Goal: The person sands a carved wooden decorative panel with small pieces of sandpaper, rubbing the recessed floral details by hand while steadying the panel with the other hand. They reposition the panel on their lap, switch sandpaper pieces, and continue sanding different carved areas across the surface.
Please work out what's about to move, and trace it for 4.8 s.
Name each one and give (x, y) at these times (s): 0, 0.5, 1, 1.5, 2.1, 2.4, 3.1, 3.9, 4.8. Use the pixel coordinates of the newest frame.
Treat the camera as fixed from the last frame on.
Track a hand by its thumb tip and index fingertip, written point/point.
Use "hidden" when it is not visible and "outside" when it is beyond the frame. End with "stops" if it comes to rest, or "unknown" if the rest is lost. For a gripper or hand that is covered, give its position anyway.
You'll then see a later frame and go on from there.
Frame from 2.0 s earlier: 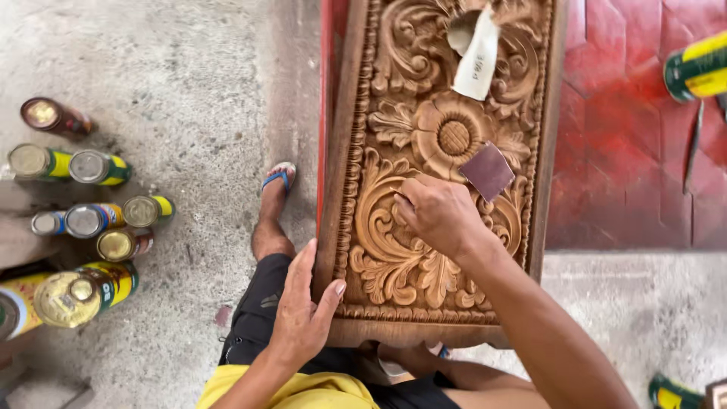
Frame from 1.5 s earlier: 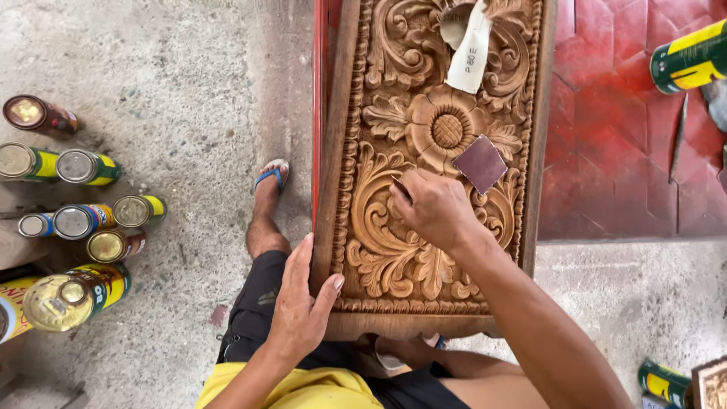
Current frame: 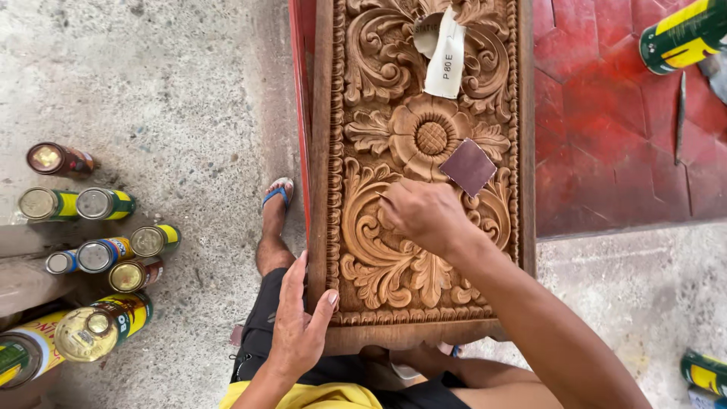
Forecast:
small folded sandpaper piece: (385, 201) (386, 200) (393, 197) (400, 198) (392, 189) (386, 196) (330, 239) (372, 206) (391, 202)
left hand: (332, 293)/(303, 251) (332, 291)/(303, 250) (334, 290)/(302, 248) (333, 291)/(300, 248) (331, 294)/(301, 252) (330, 296)/(301, 255) (350, 241)/(345, 229) (382, 209)/(374, 211) (398, 205)/(386, 205)
right hand: (389, 205)/(406, 207) (381, 202)/(396, 203) (382, 197)/(397, 202) (383, 196)/(401, 201) (386, 194)/(399, 203) (388, 197)/(397, 203) (437, 219)/(446, 203) (474, 175)/(510, 147) (476, 174)/(511, 145)

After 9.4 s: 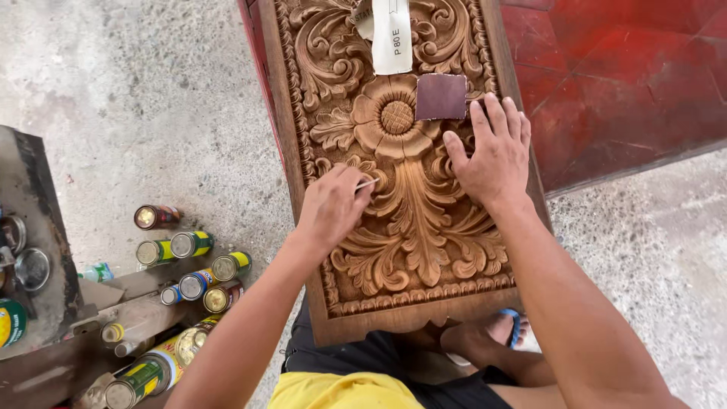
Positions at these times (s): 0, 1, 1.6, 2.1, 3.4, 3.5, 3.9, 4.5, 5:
small folded sandpaper piece: (365, 184) (353, 189) (367, 190) (367, 191) (361, 181) (343, 174) (420, 193) (372, 181) (388, 183)
left hand: (377, 179)/(366, 181) (365, 188)/(356, 184) (376, 185)/(366, 183) (376, 188)/(372, 184) (367, 175)/(354, 182) (356, 179)/(347, 174) (329, 283)/(300, 249) (327, 265)/(299, 233) (328, 263)/(304, 232)
right hand: (447, 133)/(475, 98) (447, 134)/(476, 99) (447, 132)/(477, 97) (451, 137)/(478, 103) (443, 126)/(468, 97) (426, 154)/(440, 150) (407, 201)/(412, 208) (362, 183)/(383, 186) (370, 192)/(387, 188)

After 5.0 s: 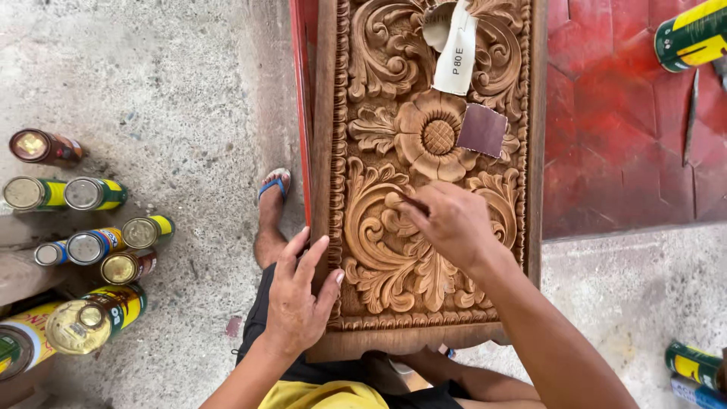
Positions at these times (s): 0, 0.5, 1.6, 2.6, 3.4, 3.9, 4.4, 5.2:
small folded sandpaper piece: (412, 203) (395, 204) (453, 198) (408, 203) (406, 197) (408, 203) (408, 213) (399, 203)
right hand: (393, 207)/(408, 207) (390, 205)/(407, 211) (427, 202)/(430, 201) (412, 212)/(399, 199) (409, 203)/(398, 193) (417, 208)/(397, 204) (424, 205)/(397, 192) (407, 214)/(402, 198)

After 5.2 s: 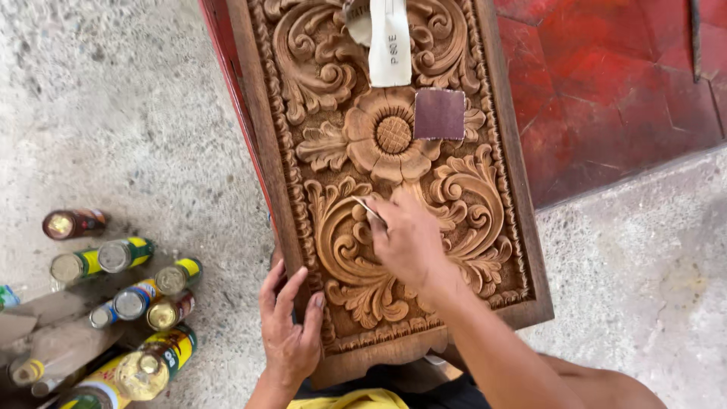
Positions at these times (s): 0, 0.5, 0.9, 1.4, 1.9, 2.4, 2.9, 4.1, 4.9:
carved wooden panel: (391, 135) (391, 135) (391, 135) (391, 135) (389, 124) (389, 157) (377, 182) (389, 164) (389, 164)
small folded sandpaper piece: (369, 210) (367, 208) (371, 233) (375, 213) (524, 319) (602, 272) (636, 278) (542, 222) (548, 208)
left hand: (318, 297)/(302, 270) (318, 297)/(302, 270) (319, 298)/(303, 271) (308, 282)/(282, 253) (290, 107)/(239, 84) (313, 211)/(260, 197) (406, 333)/(418, 282) (417, 300)/(438, 236) (416, 302)/(442, 237)
right hand: (380, 219)/(372, 204) (379, 219)/(371, 207) (392, 229)/(370, 214) (403, 211)/(375, 203) (510, 317)/(534, 301) (595, 257)/(605, 247) (622, 260)/(629, 250) (529, 215)/(538, 223) (531, 212)/(540, 223)

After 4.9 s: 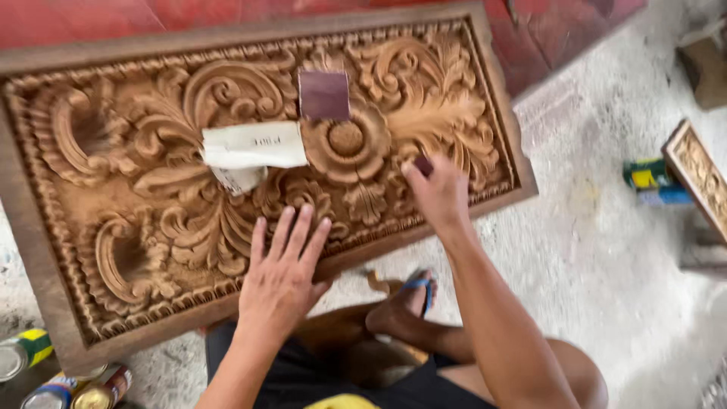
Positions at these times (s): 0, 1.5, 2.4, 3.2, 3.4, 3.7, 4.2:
small folded sandpaper piece: (421, 165) (432, 180) (417, 179) (419, 167) (421, 172) (424, 167) (426, 150)
left hand: (326, 289)/(327, 219) (330, 282)/(325, 221) (327, 283)/(325, 221) (328, 284)/(325, 218) (329, 283)/(325, 217) stops
right hand: (408, 173)/(421, 181) (426, 181)/(436, 190) (410, 180)/(420, 182) (409, 163)/(415, 169) (411, 163)/(420, 169) (415, 164)/(422, 175) (414, 156)/(418, 166)

